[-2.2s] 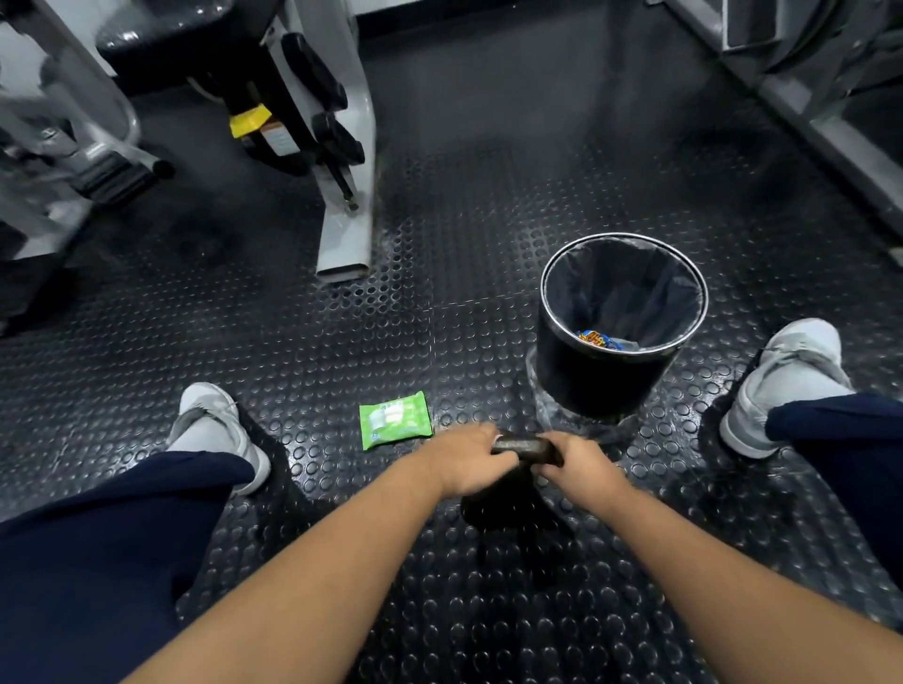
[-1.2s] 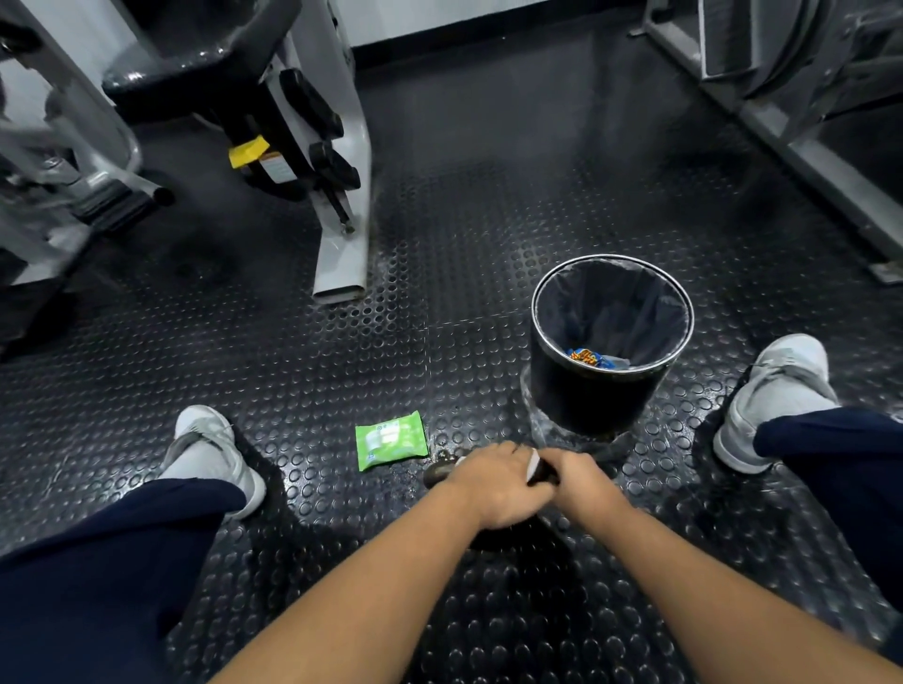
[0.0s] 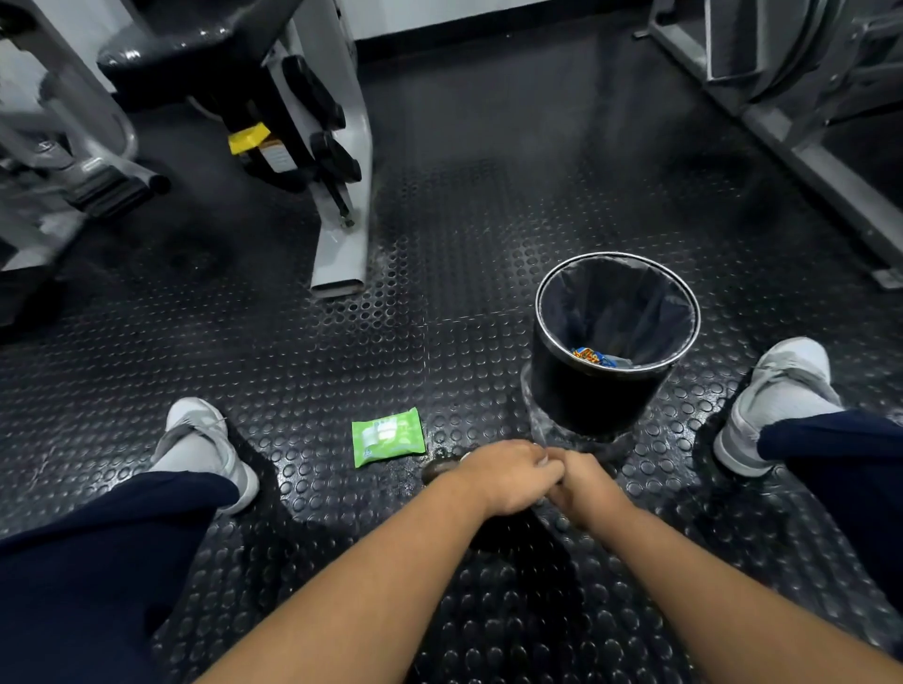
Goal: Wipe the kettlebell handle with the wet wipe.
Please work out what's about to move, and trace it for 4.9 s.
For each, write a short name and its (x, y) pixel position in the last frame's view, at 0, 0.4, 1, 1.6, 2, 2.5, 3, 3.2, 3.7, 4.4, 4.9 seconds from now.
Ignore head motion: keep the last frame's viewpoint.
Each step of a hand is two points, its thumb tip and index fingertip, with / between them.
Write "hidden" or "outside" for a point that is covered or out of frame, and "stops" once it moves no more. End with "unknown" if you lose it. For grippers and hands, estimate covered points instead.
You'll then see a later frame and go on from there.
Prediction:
white wet wipe: (542, 460) (514, 459) (476, 458) (479, 457) (513, 459) (517, 457) (520, 455) (535, 461) (526, 463) (499, 455) (540, 485)
left hand: (553, 466)/(543, 482) (504, 447)/(493, 467) (487, 461)/(474, 471) (488, 457)/(480, 465) (521, 459)/(518, 455) (538, 451)/(533, 461) (538, 455)/(520, 462) (557, 468)/(539, 454) (551, 468)/(527, 467) (509, 436)/(502, 442) (519, 441)/(529, 437)
right hand: (537, 484)/(530, 470) (536, 490)/(527, 461) (538, 491)/(528, 464) (535, 492)/(526, 462) (540, 493)/(529, 468) (538, 493)/(530, 465) (539, 490)/(526, 467) (541, 484)/(528, 474) (543, 488)/(528, 466) (538, 493)/(531, 469) (547, 458)/(532, 468)

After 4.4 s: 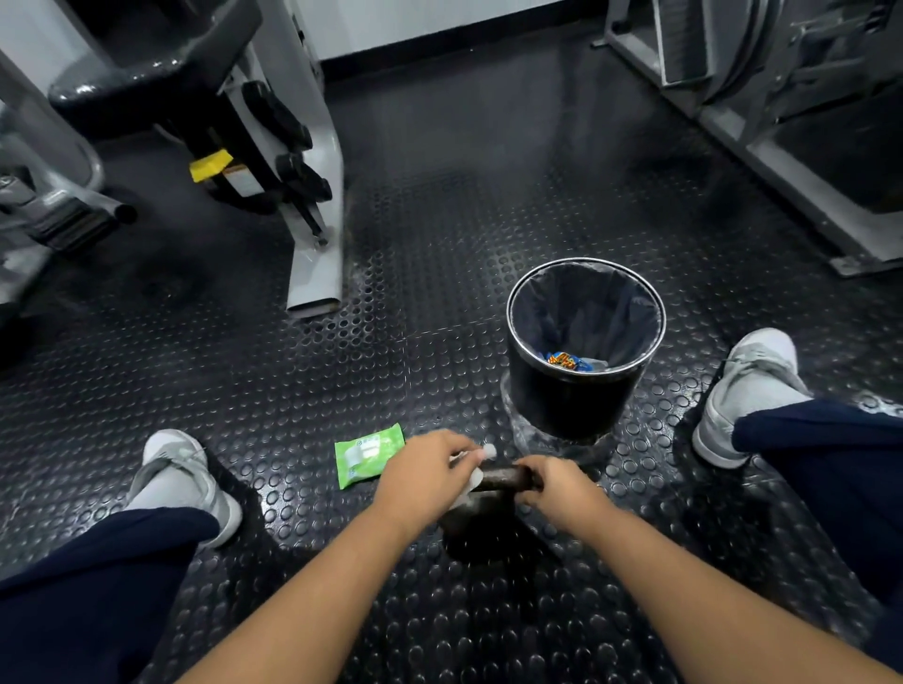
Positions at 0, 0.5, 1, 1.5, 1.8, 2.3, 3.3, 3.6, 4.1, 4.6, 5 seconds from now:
white wet wipe: (477, 467) (520, 494) (511, 548) (462, 500) (438, 496) (469, 493) (441, 489) (473, 485) (465, 485) (483, 479) (510, 477)
left hand: (485, 447)/(481, 454) (495, 452)/(506, 447) (423, 501)/(432, 483) (418, 501)/(435, 477) (416, 496)/(427, 482) (420, 505)/(422, 491) (413, 503)/(412, 493) (418, 508)/(416, 492) stops
right hand: (520, 502)/(512, 478) (525, 467)/(512, 477) (533, 535)/(516, 522) (470, 467)/(458, 469) (462, 425)/(435, 453) (504, 437)/(478, 456) (464, 427)/(432, 464) (490, 420)/(457, 451) (483, 421)/(449, 452) (500, 415)/(468, 446) (527, 424)/(501, 457)

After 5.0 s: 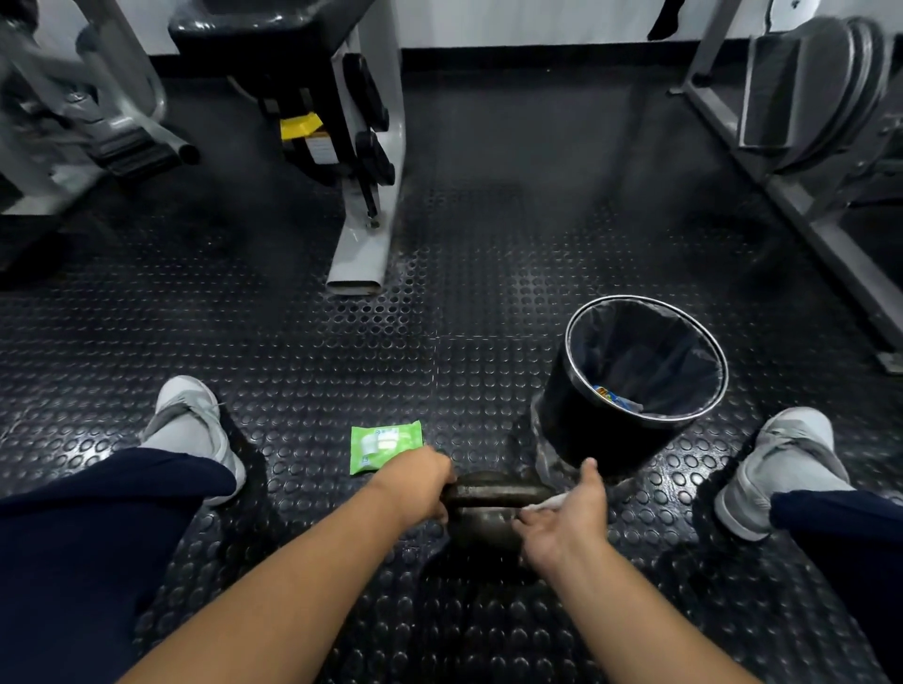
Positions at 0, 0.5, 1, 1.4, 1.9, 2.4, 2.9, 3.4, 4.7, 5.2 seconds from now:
white wet wipe: (547, 503) (530, 500) (511, 503) (477, 500) (477, 499) (475, 499) (464, 498) (468, 498) (456, 449) (440, 484)
left hand: (438, 515)/(441, 501) (437, 513)/(439, 501) (439, 513)/(437, 498) (432, 496)/(436, 496) (431, 495)/(435, 496) (435, 506)/(434, 500) (431, 496)/(431, 499) (432, 498)/(433, 496) (460, 396)/(478, 456) (438, 457)/(448, 481)
right hand: (579, 453)/(537, 481) (566, 451)/(530, 493) (549, 450)/(507, 495) (516, 448)/(476, 490) (516, 446)/(468, 487) (513, 439)/(469, 484) (494, 425)/(470, 465) (495, 434)/(460, 467) (475, 453)/(459, 441) (480, 501)/(464, 463)

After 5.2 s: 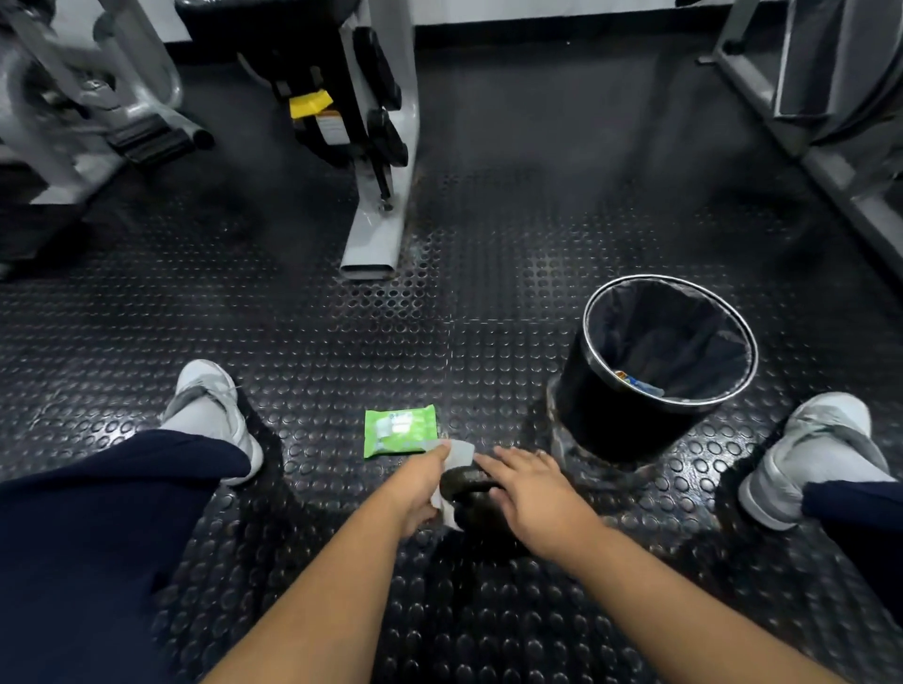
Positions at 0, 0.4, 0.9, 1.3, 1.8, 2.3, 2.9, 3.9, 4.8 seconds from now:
white wet wipe: (453, 468) (456, 474) (462, 508) (451, 489) (458, 492) (453, 490) (449, 478) (466, 499) (451, 502)
left hand: (452, 441)/(462, 465) (447, 416)/(487, 469) (515, 428)/(495, 457) (460, 424)/(488, 483) (505, 411)/(475, 474) (474, 420)/(488, 483) (483, 407)/(476, 480) (532, 400)/(496, 471) (481, 402)/(482, 467)

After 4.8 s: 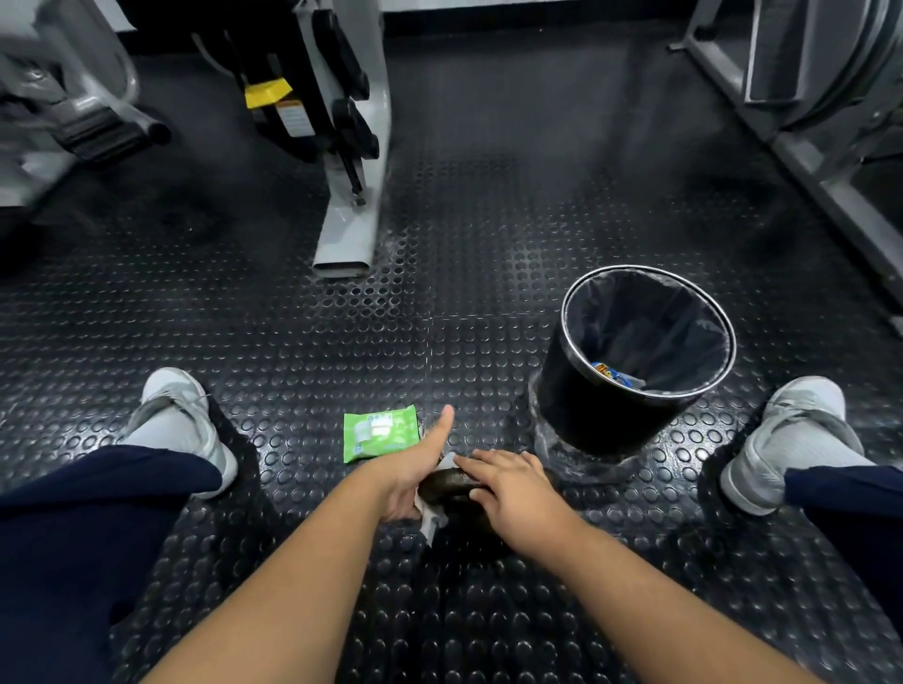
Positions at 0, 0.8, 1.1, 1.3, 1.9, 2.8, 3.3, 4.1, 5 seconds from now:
white wet wipe: (430, 508) (436, 511) (423, 505) (428, 503) (433, 508) (410, 506) (418, 476) (402, 492) (411, 489)
left hand: (458, 404)/(462, 469) (453, 403)/(471, 477) (472, 405)/(474, 477) (496, 405)/(469, 476) (455, 409)/(471, 487) (489, 424)/(483, 485) (493, 404)/(455, 473) (517, 418)/(481, 467) (490, 409)/(456, 444)

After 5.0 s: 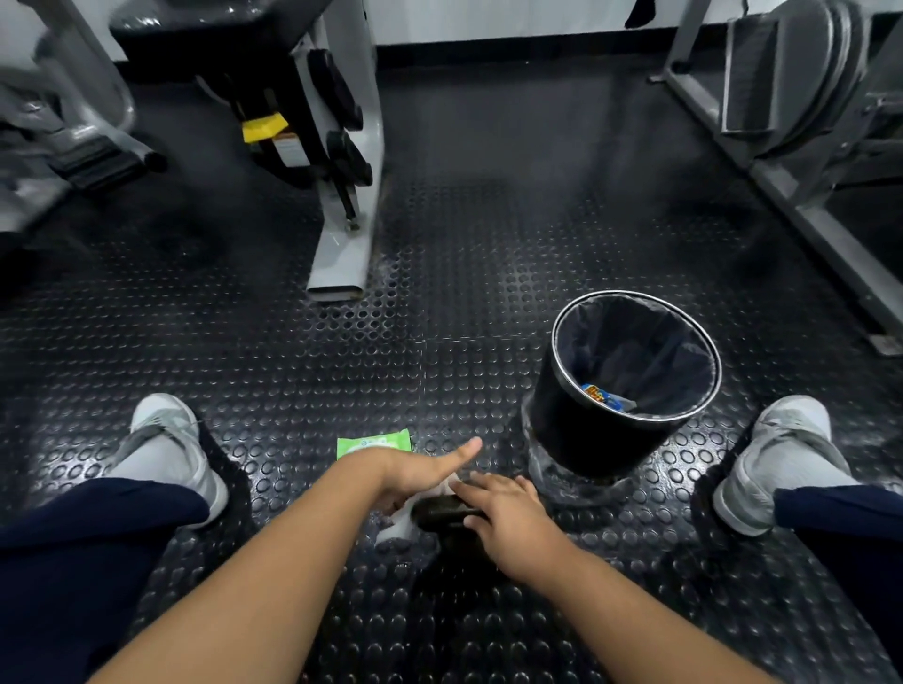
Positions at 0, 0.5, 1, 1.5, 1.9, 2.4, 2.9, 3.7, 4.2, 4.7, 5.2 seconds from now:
white wet wipe: (405, 518) (405, 538) (403, 524) (420, 509) (404, 534) (418, 514) (402, 527) (421, 521) (405, 542) (398, 489) (442, 558)
left hand: (483, 436)/(450, 470) (487, 446)/(485, 506) (509, 448)/(475, 504) (499, 435)/(444, 481) (493, 454)/(472, 504) (499, 442)/(442, 482) (502, 448)/(457, 482) (505, 442)/(457, 475) (481, 449)/(471, 506) (410, 481)/(411, 497) (444, 506)/(461, 482)
right hand: (467, 512)/(451, 471) (468, 513)/(451, 481) (468, 512)/(451, 481) (470, 512)/(452, 473) (467, 513)/(457, 496) (468, 515)/(454, 474) (467, 515)/(452, 477) (467, 515)/(455, 475) (470, 515)/(454, 475) (468, 498)/(473, 499) (448, 592)/(442, 593)

